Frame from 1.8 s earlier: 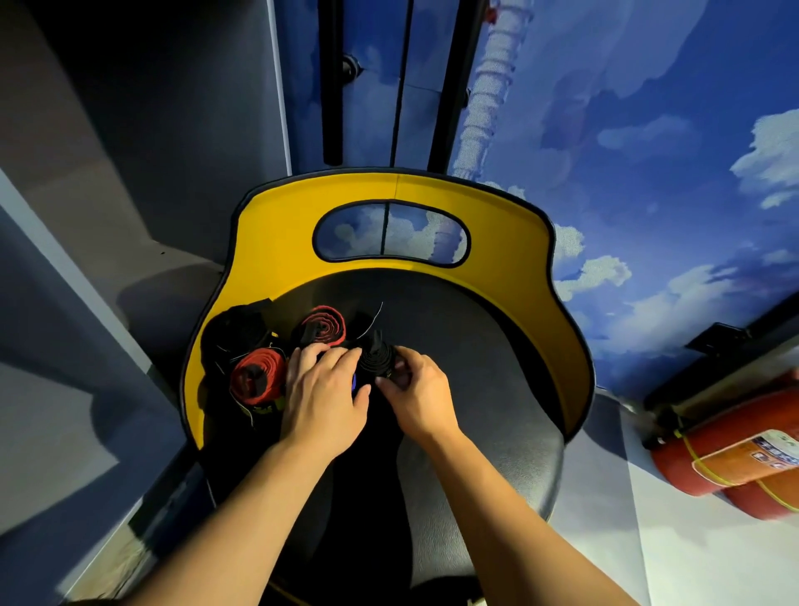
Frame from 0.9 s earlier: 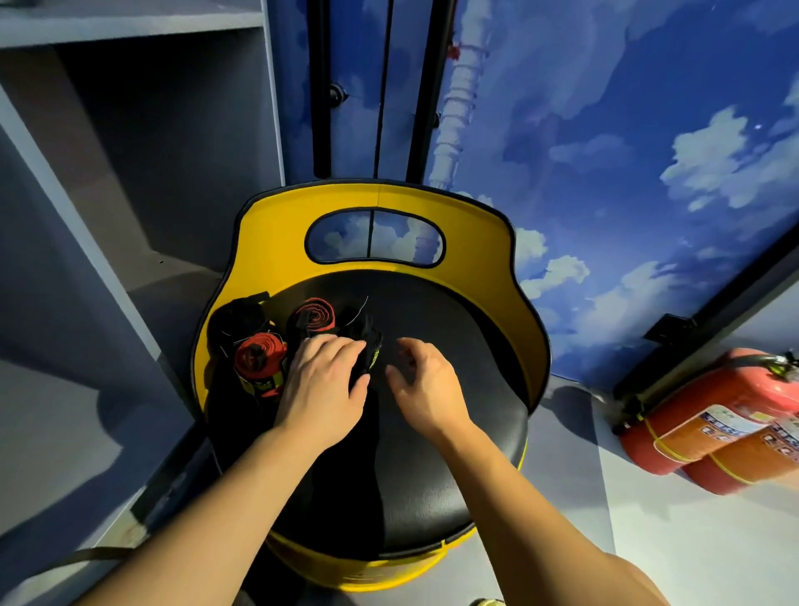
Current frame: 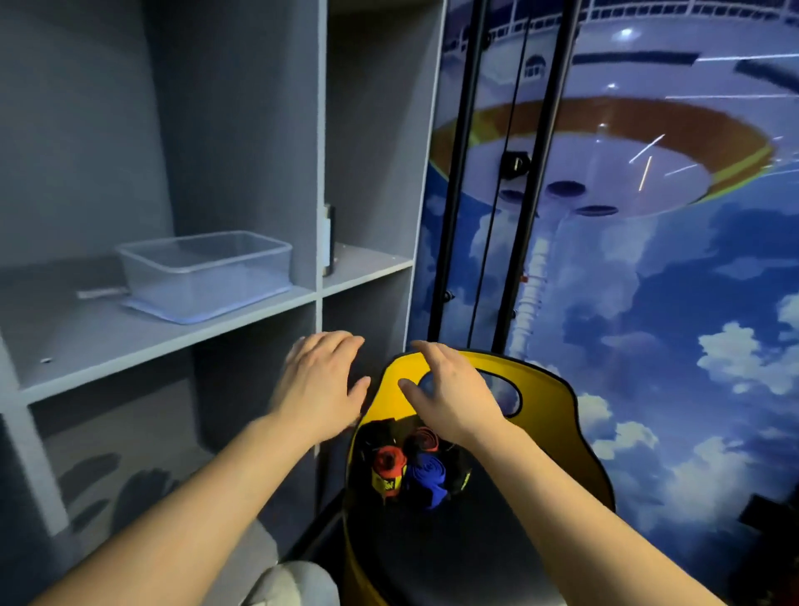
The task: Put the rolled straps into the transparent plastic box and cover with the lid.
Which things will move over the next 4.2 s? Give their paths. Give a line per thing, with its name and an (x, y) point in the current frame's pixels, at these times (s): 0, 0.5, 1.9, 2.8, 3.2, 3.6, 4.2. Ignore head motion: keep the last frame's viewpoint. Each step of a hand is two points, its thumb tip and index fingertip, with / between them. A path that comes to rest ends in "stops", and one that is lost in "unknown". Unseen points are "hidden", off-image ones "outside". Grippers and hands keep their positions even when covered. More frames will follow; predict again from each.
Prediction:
transparent plastic box: (207, 275) (207, 275) (352, 248) (495, 414) (488, 473) (495, 491) (509, 543)
left hand: (370, 372)/(364, 331) (240, 304)/(223, 256) (309, 267)/(308, 258) (448, 411)/(426, 388) (448, 471)/(444, 458) (456, 479)/(444, 471) (456, 509)/(449, 515)
right hand: (401, 377)/(413, 337) (288, 307)/(299, 266) (406, 263)/(419, 252) (551, 430)/(563, 415) (545, 484)/(562, 472) (550, 494)/(564, 493) (568, 533)/(586, 534)

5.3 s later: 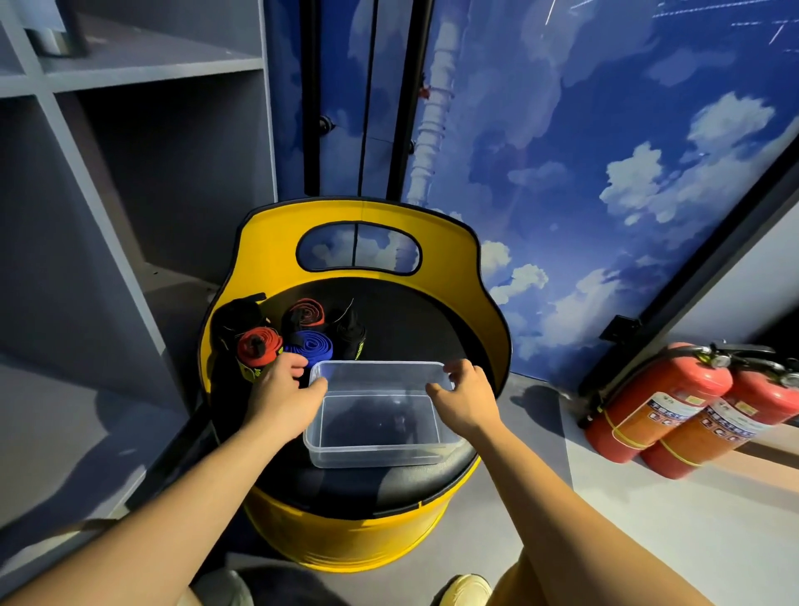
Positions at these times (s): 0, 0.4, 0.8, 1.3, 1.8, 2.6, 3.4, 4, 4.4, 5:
rolled blue strap: (311, 349) (311, 349) (308, 344) (307, 343) (331, 305) (357, 389) (340, 387) stops
left hand: (322, 376)/(307, 362) (312, 341)/(297, 326) (300, 352)/(287, 342) (298, 348)/(294, 342) (296, 325)/(298, 297) (328, 390)/(330, 369) (336, 409)/(332, 363) (337, 405)/(332, 362) (338, 399)/(330, 357) (322, 371)/(313, 339)
right hand: (426, 381)/(444, 366) (336, 354)/(343, 338) (300, 356)/(321, 336) (294, 359)/(316, 337) (319, 324)/(341, 289) (351, 410)/(360, 365) (356, 410)/(353, 367) (351, 410)/(354, 369) (350, 402)/(358, 360) (350, 402)/(357, 358)

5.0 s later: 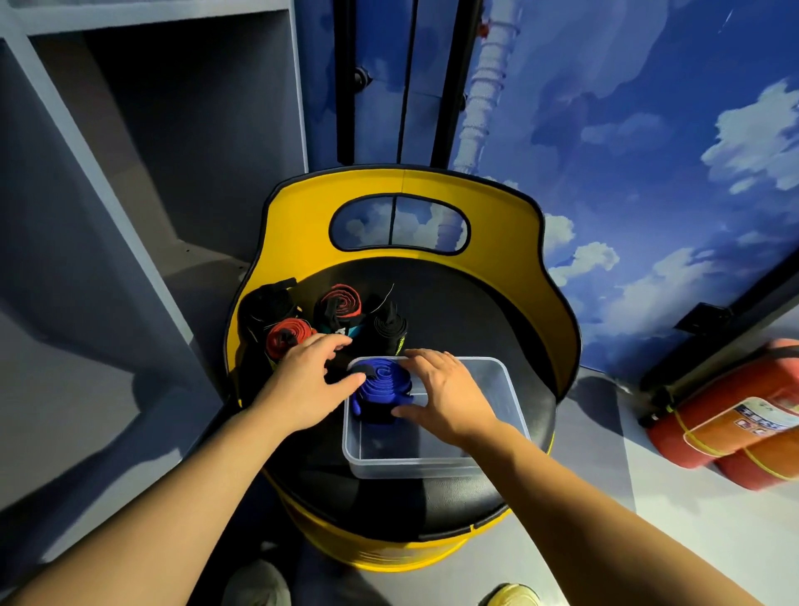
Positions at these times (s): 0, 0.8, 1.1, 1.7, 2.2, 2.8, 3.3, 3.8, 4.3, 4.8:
rolled red strap with yellow label: (288, 339) (294, 346) (295, 344) (301, 348) (305, 318) (389, 322) (436, 353) (467, 360) (464, 366) (462, 388)
left hand: (360, 373)/(350, 335) (306, 356)/(274, 332) (316, 354)/(274, 334) (323, 363)/(281, 342) (323, 337)/(283, 307) (407, 350)/(376, 306) (437, 387)/(432, 333) (444, 389)/(442, 340) (431, 388)/(435, 342) (418, 399)/(436, 366)
right hand: (393, 408)/(399, 357) (391, 408)/(402, 358) (389, 406)/(400, 358) (390, 407)/(400, 359) (391, 408)/(396, 353) (420, 354)/(423, 308) (439, 393)/(450, 326) (446, 400)/(478, 340) (454, 410)/(470, 336) (450, 431)/(457, 361)

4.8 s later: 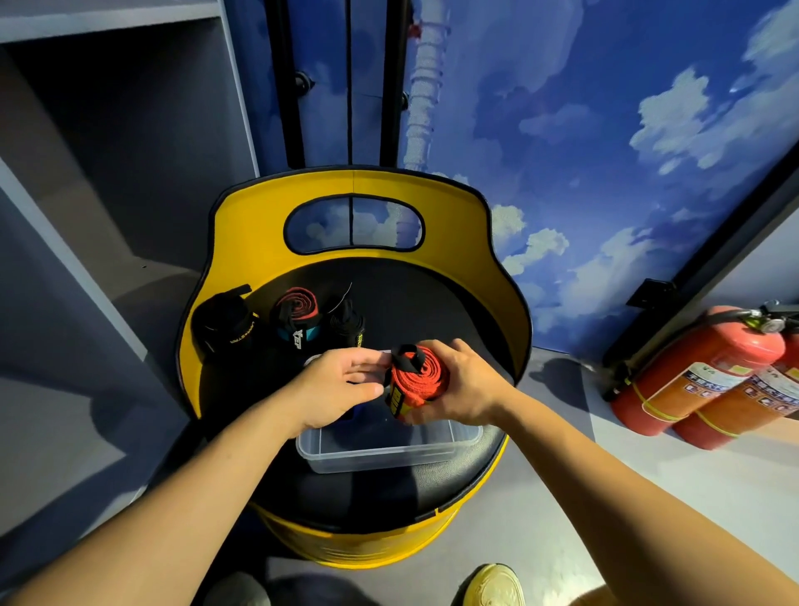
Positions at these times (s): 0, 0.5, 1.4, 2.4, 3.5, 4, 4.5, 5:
rolled blue strap: (346, 393) (346, 393) (344, 385) (340, 381) (330, 370) (321, 362) stops
rolled red strap with yellow label: (417, 377) (398, 382) (394, 380) (389, 379) stops
left hand: (373, 392)/(389, 359) (363, 391)/(375, 356) (350, 402)/(351, 344) (344, 405)/(350, 351) (336, 400)/(343, 340) (302, 348)/(289, 317) (250, 339)/(225, 300) (252, 351)/(237, 321)
right hand: (405, 419)/(410, 351) (388, 419)/(397, 355) (379, 405)/(400, 351) (399, 400)/(407, 345) (395, 396)/(410, 350) (392, 394)/(404, 327) stops

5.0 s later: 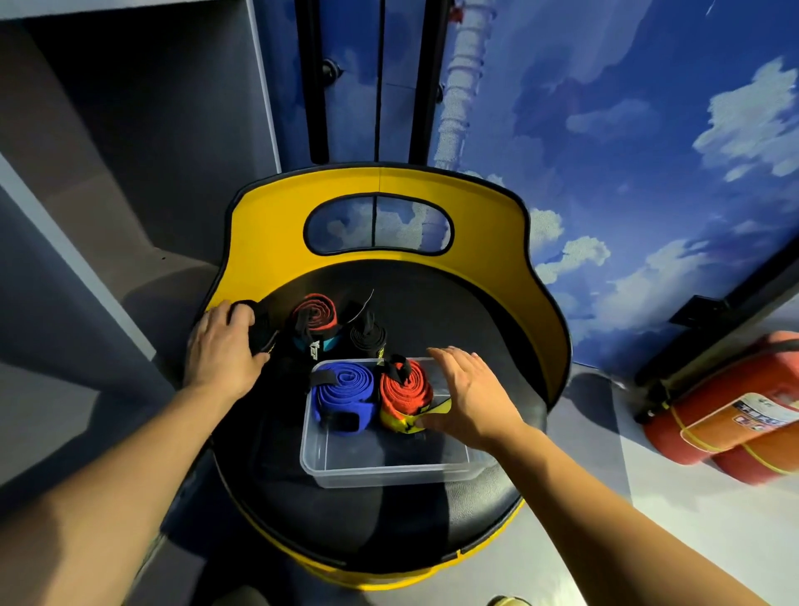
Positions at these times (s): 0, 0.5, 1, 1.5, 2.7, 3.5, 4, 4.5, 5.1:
large rolled black strap with yellow lettering: (253, 327) (253, 328) (265, 284) (374, 362) (420, 402) (420, 407) (434, 412) (442, 405) (457, 407)
left hand: (265, 361)/(250, 329) (265, 358)/(246, 322) (290, 307)/(240, 241) (387, 390)/(361, 299) (439, 420)/(406, 362) (446, 419)/(399, 356) (399, 385)/(406, 363) (394, 375)/(410, 363) (386, 389)/(410, 367)
right hand: (414, 417)/(430, 343) (412, 417)/(430, 342) (414, 422)/(430, 350) (419, 432)/(450, 411) (442, 362)/(438, 360) (453, 445)/(455, 422) (405, 443)/(461, 395) (404, 451)/(464, 362) (435, 442)/(468, 368)

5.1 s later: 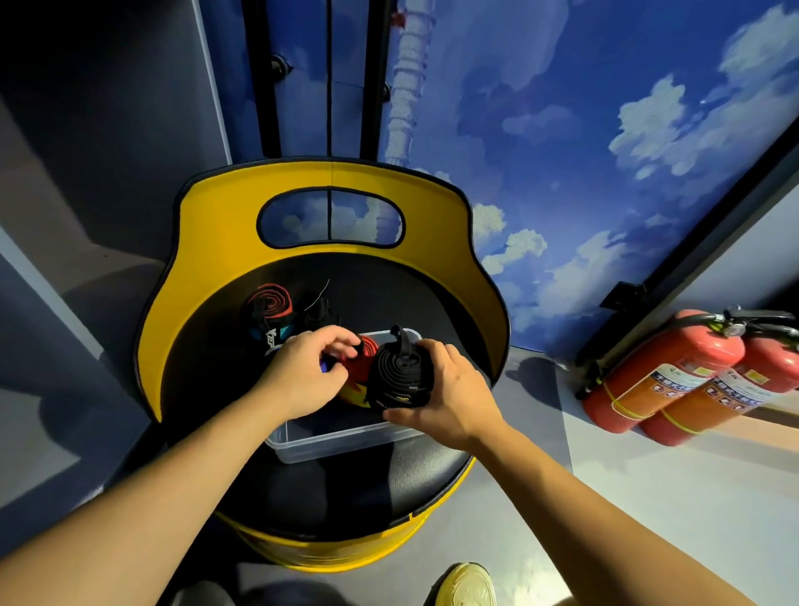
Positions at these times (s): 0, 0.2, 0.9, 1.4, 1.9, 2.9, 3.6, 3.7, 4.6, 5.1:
rolled red strap with yellow label: (360, 367) (363, 360) (375, 350) (373, 352) (366, 351) (359, 356) (359, 361) (359, 364) (355, 369) (355, 369)
large rolled black strap with yellow lettering: (402, 376) (413, 376) (414, 373) (414, 377) (402, 373) (395, 381) (399, 387) stops
left hand: (339, 368)/(361, 346) (357, 399)/(367, 344) (368, 394)/(372, 339) (366, 376)/(370, 341) (365, 377)/(369, 347) (361, 374)/(368, 347) (361, 385)/(367, 349) (362, 387)/(366, 353) (339, 380)/(341, 344) (288, 390)/(273, 346)
right hand: (384, 412)/(415, 345) (401, 410)/(426, 345) (403, 410)/(418, 345) (406, 412)/(417, 349) (395, 407)/(413, 350) (393, 420)/(401, 358) (396, 399)/(399, 361) (395, 399)/(400, 363) (396, 378)/(402, 356) (395, 397)/(409, 374)

